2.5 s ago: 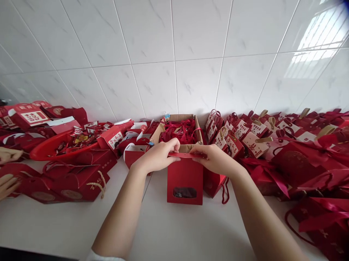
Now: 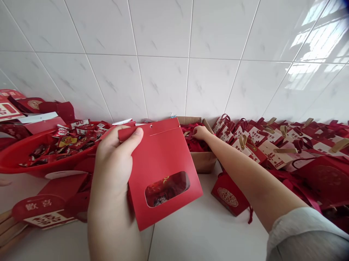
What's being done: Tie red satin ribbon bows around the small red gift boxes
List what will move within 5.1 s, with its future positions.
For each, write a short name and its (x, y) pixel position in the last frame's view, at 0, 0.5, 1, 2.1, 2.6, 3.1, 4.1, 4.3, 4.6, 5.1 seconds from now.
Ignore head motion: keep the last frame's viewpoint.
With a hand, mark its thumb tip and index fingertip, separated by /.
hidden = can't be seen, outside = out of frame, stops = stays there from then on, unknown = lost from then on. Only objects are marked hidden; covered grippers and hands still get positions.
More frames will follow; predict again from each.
red gift box with oval window: (161, 170) (160, 171) (169, 178) (222, 179) (225, 194) (210, 195) (202, 195) stops
white wedding couple card: hidden (193, 128) hidden (266, 141) (234, 167) (208, 175) (201, 184) stops
left hand: (146, 128)/(141, 131) (144, 129)/(140, 131) (153, 131)/(143, 136) (220, 145)/(214, 142) (224, 157)/(215, 152) (207, 164)/(195, 155) (184, 169)/(186, 166) (185, 169)/(188, 164) (182, 168)/(189, 164) (188, 169)/(191, 170)
right hand: (191, 134)/(192, 132) (199, 112)/(198, 113) unknown

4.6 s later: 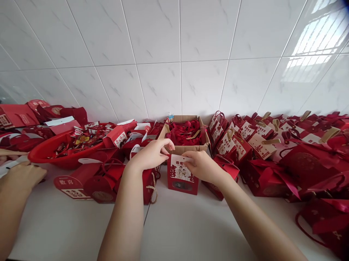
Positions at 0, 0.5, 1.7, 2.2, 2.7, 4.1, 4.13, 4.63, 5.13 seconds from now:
red gift box with oval window: (183, 178) (183, 178) (183, 178) (183, 178) (183, 178) (191, 172) stops
white wedding couple card: (182, 169) (182, 169) (182, 169) (182, 169) (182, 169) (195, 157) stops
left hand: (167, 156)/(174, 153) (172, 157)/(175, 158) (175, 156)/(175, 158) (175, 156)/(174, 158) (178, 158)/(176, 158) (196, 141)/(194, 138) stops
right hand: (187, 163)/(180, 163) (187, 162)/(181, 165) (188, 163)/(181, 163) (188, 163)/(182, 163) (188, 163)/(181, 162) (204, 144)/(207, 134) (204, 144)/(208, 134) (203, 145)/(203, 140) (201, 147)/(203, 142)

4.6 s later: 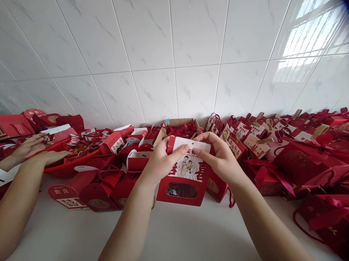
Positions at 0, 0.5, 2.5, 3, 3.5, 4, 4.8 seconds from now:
red gift box with oval window: (184, 175) (184, 176) hidden hidden hidden (215, 224) (225, 227)
white wedding couple card: (188, 160) (188, 161) hidden hidden hidden (214, 228) (228, 235)
dark red ribbon strap with flower-shaped end: hidden hidden hidden hidden (208, 130) (232, 196) (228, 200)
right hand: (196, 148)/(197, 142) (194, 150)/(196, 144) (191, 125)/(193, 124) (196, 130)/(198, 129) (217, 130)/(224, 127) (245, 198)/(251, 204) (233, 201)/(236, 198)

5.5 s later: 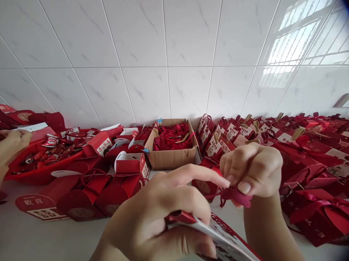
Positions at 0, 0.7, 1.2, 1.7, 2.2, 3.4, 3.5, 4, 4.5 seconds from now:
red gift box with oval window: (221, 233) (183, 181) (183, 180) (196, 185) (200, 184) (196, 194) (195, 193) (192, 182) (195, 170)
white wedding couple card: (225, 241) (187, 174) (190, 177) (202, 182) (203, 175) (197, 182) (197, 182) (195, 169) (197, 158)
dark red ribbon strap with flower-shaped end: (233, 196) (207, 174) (209, 176) (210, 170) (200, 161) (197, 158) (198, 157) (192, 151) (185, 152)
left hand: outside/(207, 234) (185, 166)/(185, 161) (192, 176)/(195, 167) (204, 180)/(198, 170) (199, 172)/(194, 163) (192, 168)/(188, 167) (191, 167)/(188, 166) (187, 160)/(183, 164) (186, 162)/(178, 155)
right hand: (243, 196)/(247, 196) (214, 174)/(213, 179) (213, 175)/(212, 181) (206, 173)/(211, 159) (204, 161)/(212, 150) (200, 166)/(206, 166) (201, 165)/(205, 164) (198, 148)/(204, 151) (203, 140)/(210, 144)

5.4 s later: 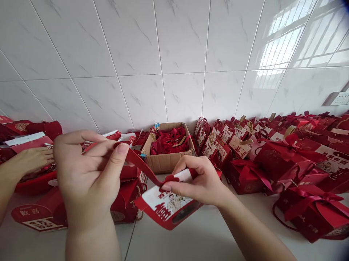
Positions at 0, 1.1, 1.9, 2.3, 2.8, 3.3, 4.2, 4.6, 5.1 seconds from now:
red gift box with oval window: (174, 203) (197, 189) (197, 182) (199, 177) (203, 175) (192, 177) (191, 180) (189, 182) (184, 182)
white wedding couple card: (169, 200) (181, 208) (200, 206) (198, 203) (195, 200) (193, 196) (196, 179) (189, 176) (185, 175)
dark red ribbon strap with flower-shaped end: (143, 166) (173, 200) (189, 216) (190, 219) (188, 209) (184, 195) (185, 172) (189, 146) (195, 154)
left hand: (131, 144)/(111, 143) (192, 187)/(198, 180) (190, 224)/(204, 203) (203, 223)/(204, 213) (198, 209)/(201, 201) (195, 197)/(183, 173) (195, 180)/(179, 160) (184, 166)/(184, 166) (182, 170)/(181, 169)
right hand: (166, 191)/(178, 182) (199, 209)/(204, 205) (210, 211)/(215, 208) (216, 208)/(217, 210) (207, 203)/(213, 202) (200, 193)/(207, 194) (197, 181)/(211, 185) (196, 161)/(204, 146) (194, 170)/(197, 159)

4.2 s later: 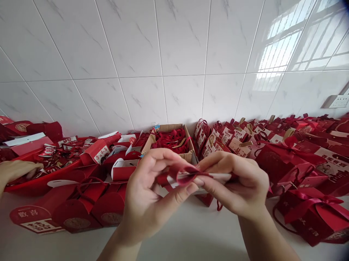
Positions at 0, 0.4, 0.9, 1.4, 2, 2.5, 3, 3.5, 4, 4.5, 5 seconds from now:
red gift box with oval window: (191, 181) (189, 184) (184, 183) (185, 183) (170, 194) (171, 200) (228, 197) (227, 187) (226, 182) stops
white wedding couple card: (196, 181) (189, 177) (185, 177) (187, 177) (172, 190) (174, 195) (230, 185) (228, 177) (227, 173) (228, 175) (226, 173)
dark red ribbon strap with flower-shaped end: (185, 173) (189, 148) (195, 156) (198, 159) (185, 172) (197, 170) (234, 149) (231, 154) stops
small red gift box with gold emblem and cord: (207, 199) (207, 199) (207, 199) (207, 199) (207, 199) (207, 199) (201, 190) (198, 185) (191, 195) stops
left hand: (195, 182)/(180, 162) (184, 168)/(184, 168) (182, 172)/(181, 171) (184, 171)/(183, 168) (167, 183)/(167, 183) (166, 189)/(164, 185) (186, 158)/(199, 161) (193, 184)/(195, 188) (190, 200)/(186, 202) (188, 202)/(187, 206) (186, 205)/(186, 199)
right hand: (197, 183)/(211, 186) (196, 163)/(204, 148) (194, 171)/(197, 161) (192, 169)/(201, 166) (183, 188)/(189, 180) (189, 178)/(193, 179) (230, 165)/(237, 170) unknown

